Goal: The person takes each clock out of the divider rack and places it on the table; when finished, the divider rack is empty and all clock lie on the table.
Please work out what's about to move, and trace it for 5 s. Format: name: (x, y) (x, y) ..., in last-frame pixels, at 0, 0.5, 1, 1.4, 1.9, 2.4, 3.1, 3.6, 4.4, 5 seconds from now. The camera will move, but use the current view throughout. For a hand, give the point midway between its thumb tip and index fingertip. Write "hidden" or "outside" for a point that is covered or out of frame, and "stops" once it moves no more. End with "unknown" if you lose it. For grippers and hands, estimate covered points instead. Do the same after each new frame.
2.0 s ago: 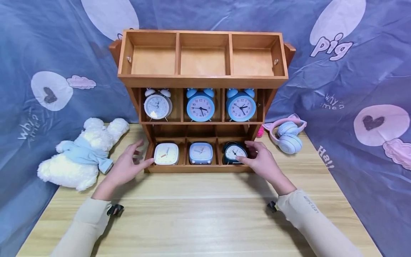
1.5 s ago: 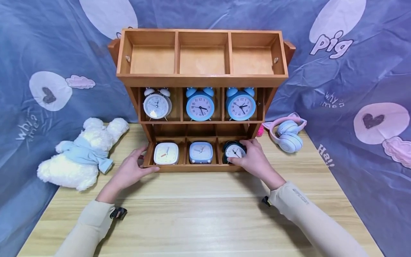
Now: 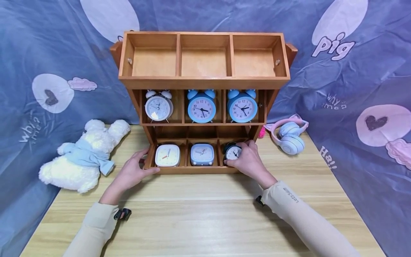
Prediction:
dark green twin-bell alarm clock: (234, 153) (235, 153) (236, 152) (239, 150) (244, 150) (254, 149) (271, 151) (277, 153) (273, 157) (272, 158)
right hand: (237, 154) (237, 153) (238, 152) (241, 150) (246, 149) (255, 148) (274, 148) (280, 150) (276, 155) (274, 157)

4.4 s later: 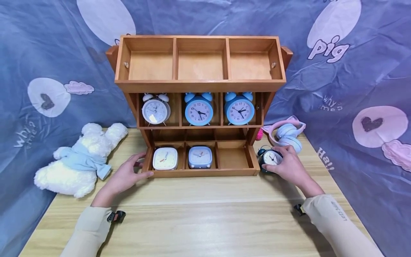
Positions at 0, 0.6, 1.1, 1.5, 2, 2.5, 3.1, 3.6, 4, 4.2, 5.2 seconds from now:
right hand: (274, 157) (272, 159) (272, 158) (273, 158) (274, 155) (274, 151) (266, 150) (258, 151) (254, 152) (250, 153) (226, 152)

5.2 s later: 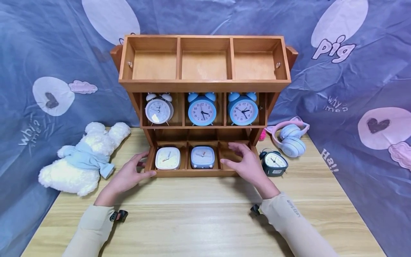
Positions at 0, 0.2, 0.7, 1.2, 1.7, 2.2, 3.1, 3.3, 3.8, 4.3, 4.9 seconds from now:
right hand: (229, 152) (225, 152) (216, 152) (207, 153) (205, 153) (203, 153) (201, 155) (201, 155) (200, 156) (203, 154) (209, 154)

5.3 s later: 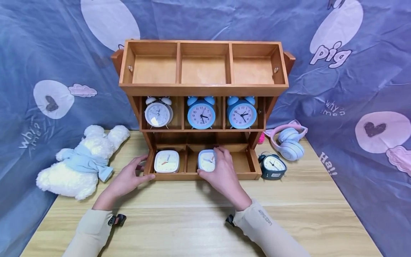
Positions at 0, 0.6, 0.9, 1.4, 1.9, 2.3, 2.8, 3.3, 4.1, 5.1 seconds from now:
light blue square clock: (209, 161) (214, 160) (218, 161) (225, 160) (231, 163) (237, 163) (243, 164) (253, 164) (269, 161) (290, 163)
right hand: (211, 160) (216, 160) (219, 159) (227, 159) (234, 162) (240, 162) (247, 163) (257, 162) (274, 159) (294, 162)

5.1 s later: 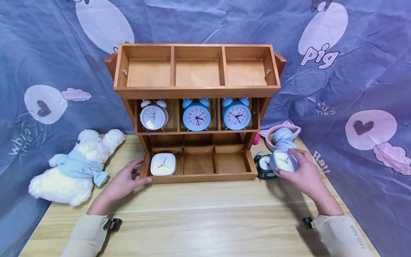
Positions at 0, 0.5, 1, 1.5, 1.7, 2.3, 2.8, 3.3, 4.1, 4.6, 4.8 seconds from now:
light blue square clock: (284, 162) (292, 164) (296, 166) (293, 168) (293, 169) (294, 169) stops
right hand: (288, 160) (296, 161) (300, 163) (296, 167) (296, 167) (297, 169) (297, 169) (299, 168) (301, 166) (298, 162) (295, 161)

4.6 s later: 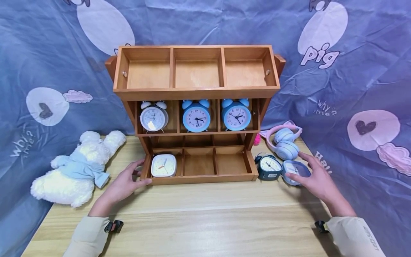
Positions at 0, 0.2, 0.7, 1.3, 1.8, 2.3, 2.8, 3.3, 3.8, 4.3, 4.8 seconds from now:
right hand: (299, 163) (296, 162) (285, 161) (262, 164) (242, 169) (226, 170) (210, 168) (192, 170) (174, 169) (164, 166) (163, 164)

